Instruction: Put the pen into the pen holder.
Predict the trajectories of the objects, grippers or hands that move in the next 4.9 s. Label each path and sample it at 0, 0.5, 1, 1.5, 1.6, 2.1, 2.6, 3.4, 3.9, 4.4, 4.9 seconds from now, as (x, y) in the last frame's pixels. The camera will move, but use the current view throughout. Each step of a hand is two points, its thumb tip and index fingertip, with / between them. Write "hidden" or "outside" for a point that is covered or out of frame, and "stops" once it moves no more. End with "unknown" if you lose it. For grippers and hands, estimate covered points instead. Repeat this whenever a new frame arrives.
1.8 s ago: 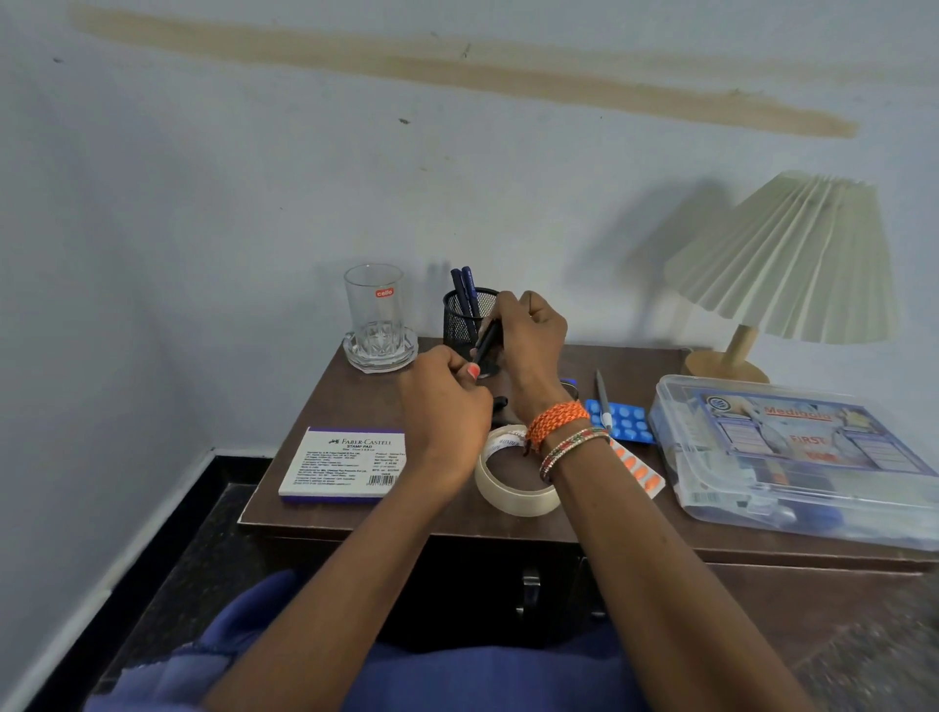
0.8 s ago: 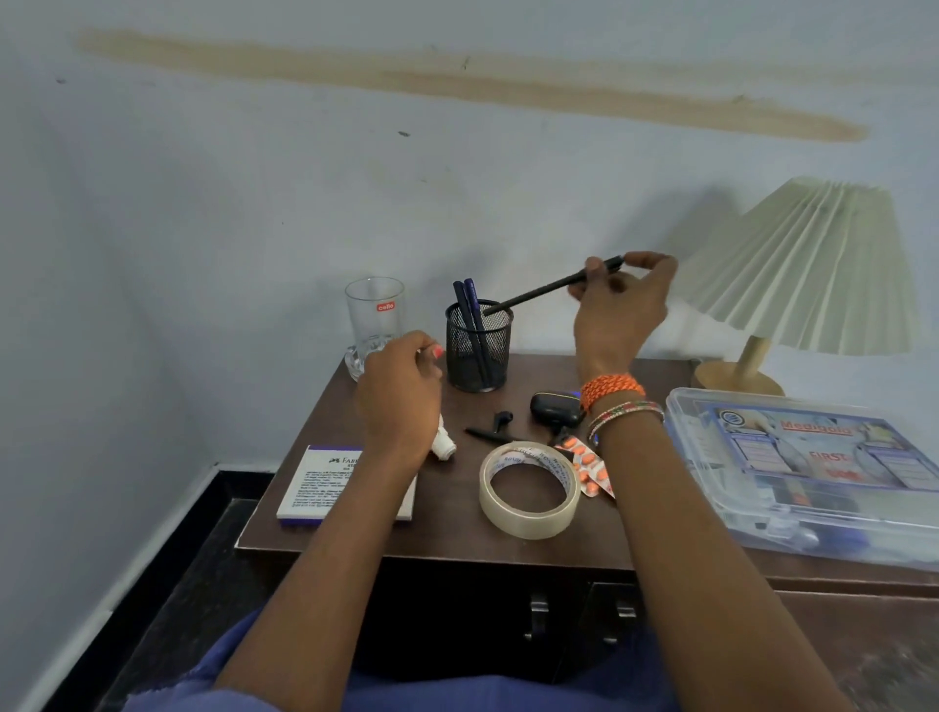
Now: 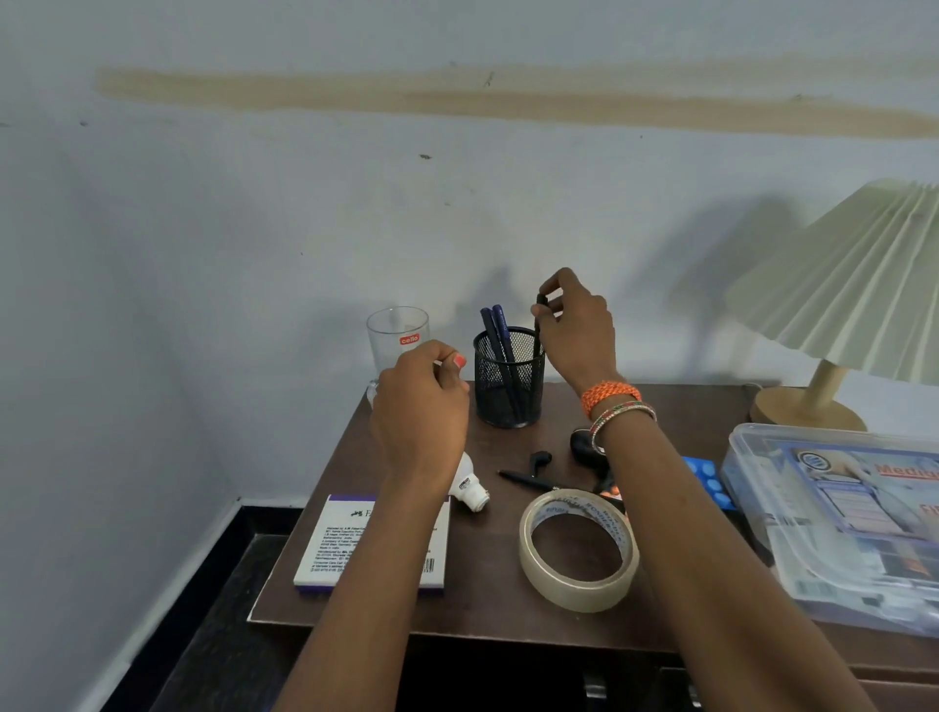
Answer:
black pen: (537, 349) (516, 353) stops
pen with patterned grey barrel: (543, 484) (543, 484) (543, 484) (543, 484) (554, 486) (564, 387) (496, 386) (508, 417) (506, 426) (515, 410) (517, 401)
blue pen cap: (626, 436) (626, 436) (626, 436) (626, 436) (626, 436) (626, 436) (626, 436) (608, 434) (602, 433) (617, 351) (588, 374)
left hand: (445, 352)/(458, 356) (452, 361)/(463, 368) (528, 413)/(540, 429) (524, 425)/(535, 437) (522, 425)/(532, 438) (516, 414)/(524, 426) (496, 375)/(516, 387) (516, 413)/(520, 416) (512, 421)/(516, 432) (518, 408)/(526, 415) (512, 405)/(519, 389)
right hand: (542, 307)/(542, 297) (589, 297)/(554, 265) (690, 367)/(655, 356) (625, 499)/(618, 491) (624, 508)/(617, 496) (615, 422)/(614, 416) (641, 390)/(608, 385) (607, 441)/(586, 429) (625, 426)/(611, 422) (612, 370)/(628, 359) (609, 365)/(597, 357)

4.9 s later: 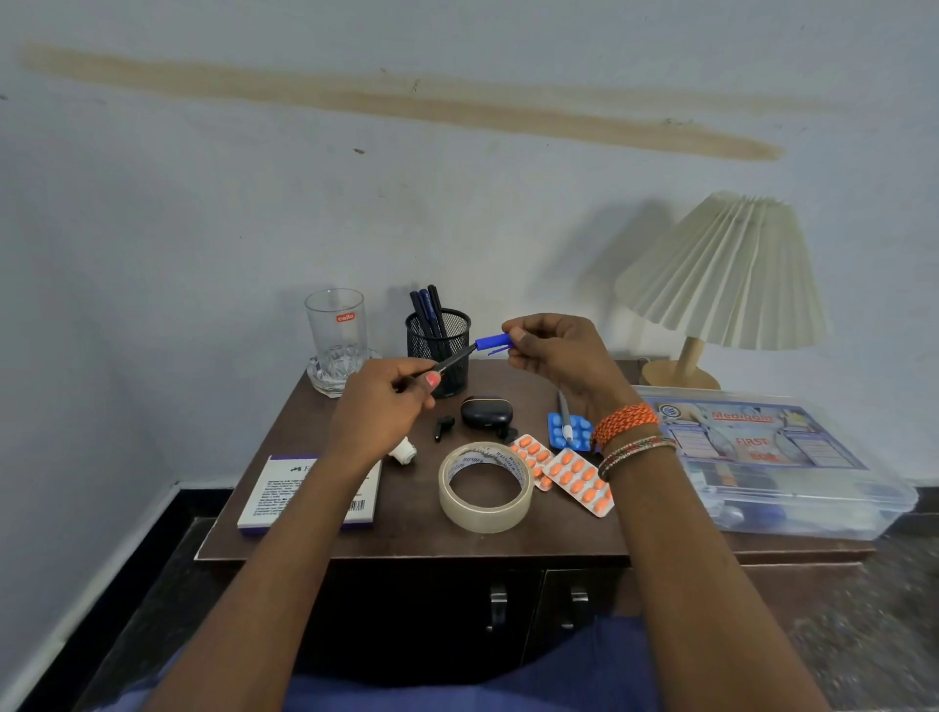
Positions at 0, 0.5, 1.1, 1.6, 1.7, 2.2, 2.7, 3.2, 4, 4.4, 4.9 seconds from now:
pen with patterned grey barrel: (439, 368) (441, 361) (457, 337) (411, 363) (414, 367) (474, 287) (455, 297) (450, 326) stops
blue pen cap: (493, 342) (475, 337) (478, 319) (437, 346) (439, 350) (513, 257) (471, 269) (457, 300) (448, 303) stops
grey pen with white tip: (565, 415) (565, 415) (565, 415) (565, 415) (565, 415) (565, 415) (565, 415) (565, 415) (565, 415) (560, 411) (485, 304)
left hand: (431, 369)/(438, 357) (440, 362)/(450, 356) (450, 337)/(454, 328) (417, 358)/(426, 349) (417, 365)/(427, 357) (389, 374)/(403, 380) (398, 365)/(411, 371) (395, 361)/(402, 371) (453, 398)/(459, 388) (478, 408)/(490, 399) (458, 355)/(471, 359)
right hand: (512, 335)/(504, 330) (491, 320)/(498, 324) (505, 278)/(516, 310) (454, 329)/(463, 329) (450, 336)/(463, 332) (514, 260)/(533, 241) (477, 273)/(478, 259) (472, 306)/(468, 279) (557, 298)/(536, 285) (565, 380)/(576, 368) (488, 284)/(486, 303)

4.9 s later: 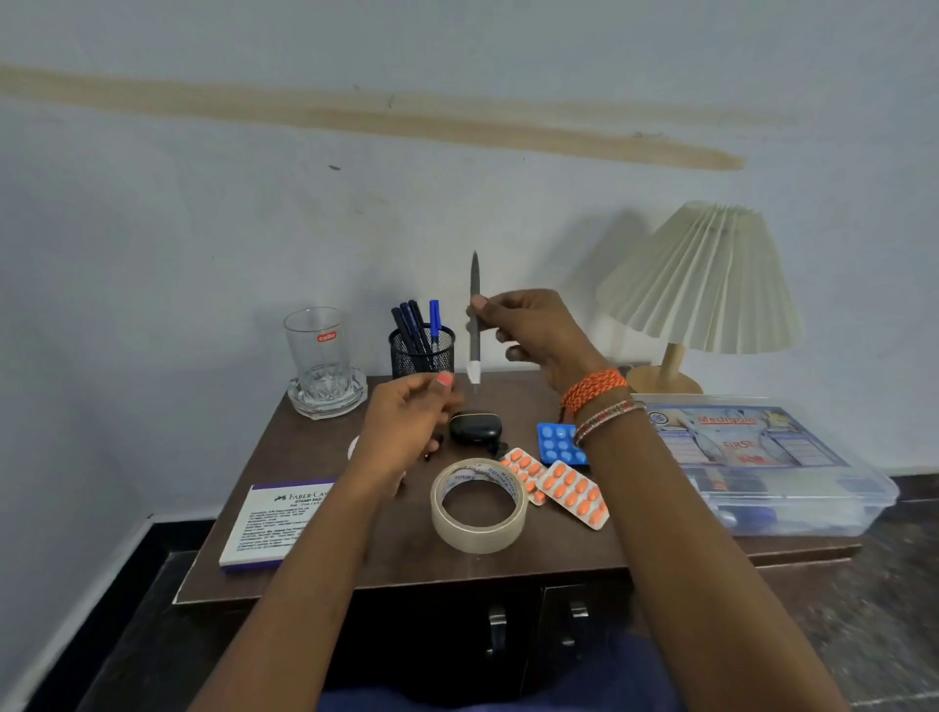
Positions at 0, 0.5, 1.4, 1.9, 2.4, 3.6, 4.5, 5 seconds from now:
grey pen with white tip: (475, 321) (382, 355) (383, 373) (381, 359) (360, 352) (403, 280) (367, 352) (397, 347)
left hand: (446, 372)/(459, 375) (402, 368)/(421, 374) (409, 379)/(423, 381) (407, 370)/(415, 355) (393, 364)/(404, 347) (370, 360)/(341, 314) (379, 380)/(344, 313) (464, 418)/(457, 369)
right hand: (474, 299)/(473, 317) (431, 414)/(406, 331) (414, 432)/(403, 338) (415, 427)/(411, 339) (406, 429)/(395, 334) (462, 258)/(466, 248) (430, 319)/(395, 302) (511, 347)/(484, 348)

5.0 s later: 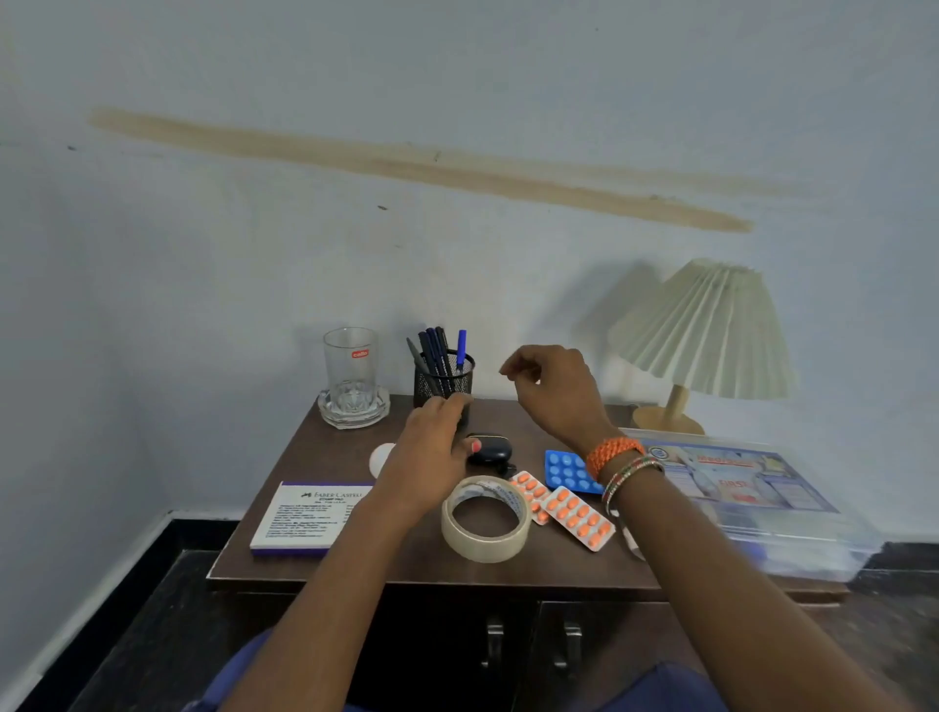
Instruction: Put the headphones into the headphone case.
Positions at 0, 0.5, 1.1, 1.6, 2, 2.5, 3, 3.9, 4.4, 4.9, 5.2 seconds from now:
black earbud case with orange interior: (491, 449) (484, 449) (471, 385) (469, 400) (462, 395) (459, 398) (456, 398) (452, 386) (454, 399) stops
black earbud: (506, 470) (506, 470) (506, 470) (506, 470) (506, 470) (506, 470) (502, 470) (485, 375) (459, 382) (454, 386) (457, 392)
left hand: (477, 435)/(474, 390) (438, 440)/(447, 411) (472, 404)/(459, 363) (461, 416)/(447, 357) (453, 411)/(442, 362) (451, 412)/(440, 365) (448, 409)/(437, 361) (447, 401)/(430, 348) (449, 417)/(442, 358) stops
right hand: (524, 375)/(500, 374) (482, 441)/(502, 450) (467, 402)/(486, 375) (481, 370)/(488, 376) (505, 347)/(490, 368) (497, 448)/(507, 442) (501, 457)/(505, 449) (488, 363)/(487, 356) (468, 387)/(452, 369) (460, 389)/(465, 383) (481, 387)/(460, 385)

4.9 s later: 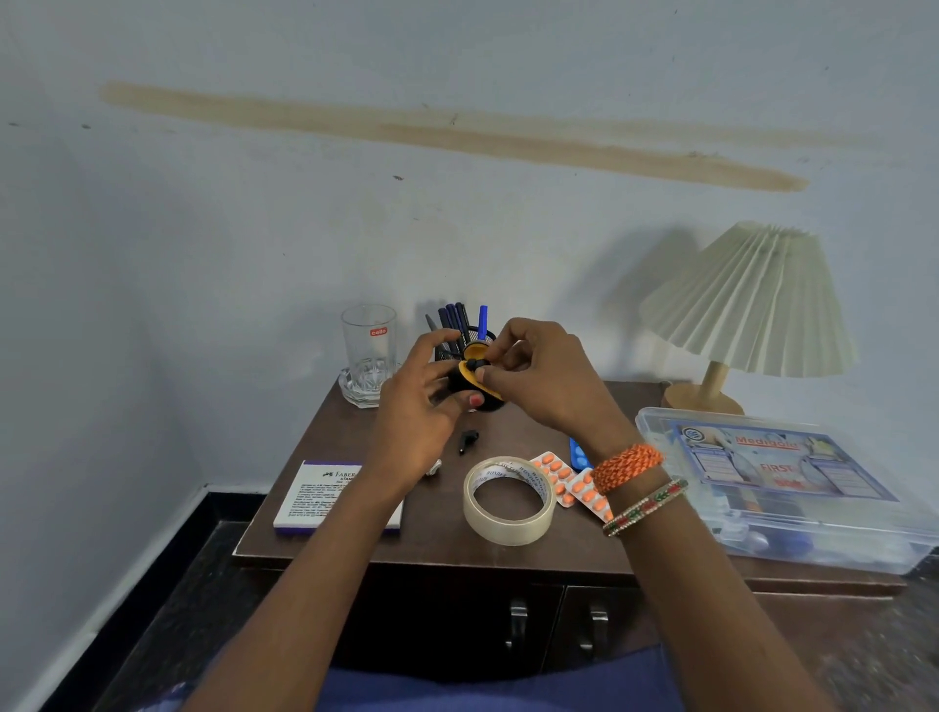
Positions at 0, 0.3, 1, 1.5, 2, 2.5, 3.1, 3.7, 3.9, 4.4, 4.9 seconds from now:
black earbud case with orange interior: (475, 382) (480, 383) (409, 368) (404, 369) (416, 357) (421, 359) (435, 358) (440, 376) (441, 378) (489, 365) (542, 379)
black earbud: (474, 366) (478, 371) (394, 361) (385, 358) (399, 348) (398, 350) (409, 348) hidden hidden hidden hidden
black earbud: (468, 440) (468, 440) (459, 443) (473, 329) (444, 346) (445, 346) (452, 352) hidden hidden hidden hidden
left hand: (476, 400)/(463, 335) (477, 400)/(464, 336) (412, 384)/(383, 342) (408, 380)/(378, 344) (421, 373)/(390, 338) (421, 372)/(396, 338) (427, 373)/(409, 340) (436, 383)/(418, 343) (436, 377)/(422, 343) (432, 385)/(437, 363) (470, 403)/(493, 394)
right hand: (481, 368)/(487, 361) (504, 365)/(481, 363) (466, 440)/(453, 430) (468, 333)/(469, 306) (448, 353)/(444, 339) (460, 349)/(448, 330) (484, 333)/(472, 333) (459, 359)/(447, 346) (462, 357)/(446, 347) (489, 366)/(494, 343) (544, 365)/(548, 359)

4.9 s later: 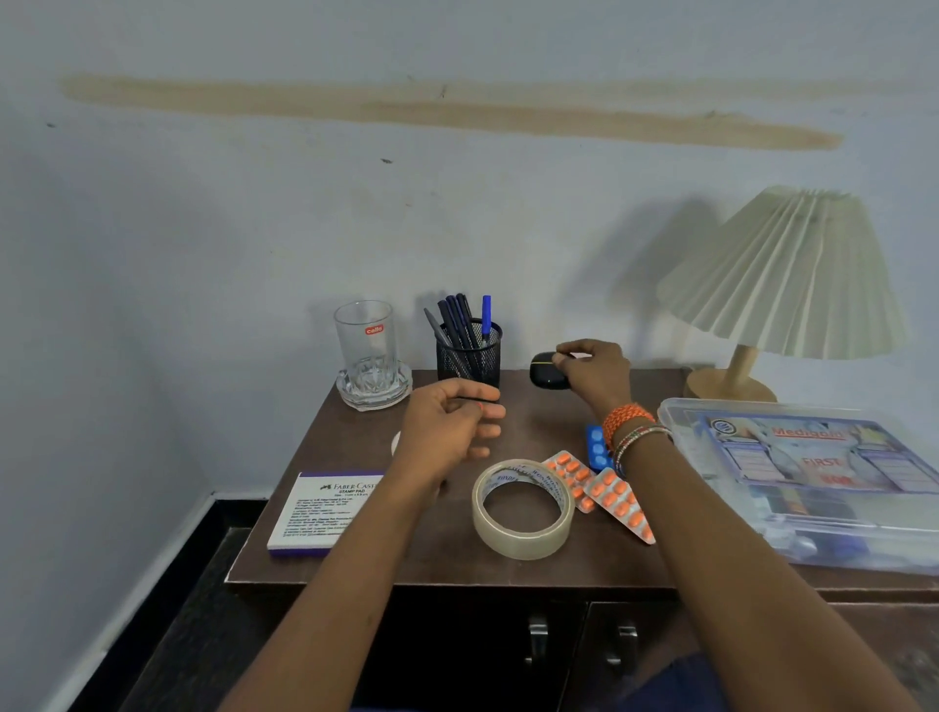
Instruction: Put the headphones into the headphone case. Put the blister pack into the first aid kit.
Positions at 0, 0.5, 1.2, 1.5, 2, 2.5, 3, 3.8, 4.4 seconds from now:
black earbud case with orange interior: (553, 371) (536, 387) stops
clear plastic first aid box: (807, 479) (807, 479) (807, 479) (807, 479) (807, 479) (766, 480) (736, 476) (762, 490) (797, 524)
left hand: (475, 405)/(499, 393) (480, 401)/(500, 388) (467, 399)/(489, 388) (537, 426)/(562, 423) (767, 512)/(743, 453) (690, 510)/(695, 447) (669, 507)/(707, 447) (664, 510)/(714, 462) (711, 390)/(753, 364)
right hand: (555, 356)/(559, 349) (540, 366)/(551, 372) (561, 351)/(556, 349) (613, 353)/(598, 353) (934, 465)/outside (849, 476)/(891, 470) (794, 560)/(771, 446) (808, 559)/(800, 479) outside/(936, 407)

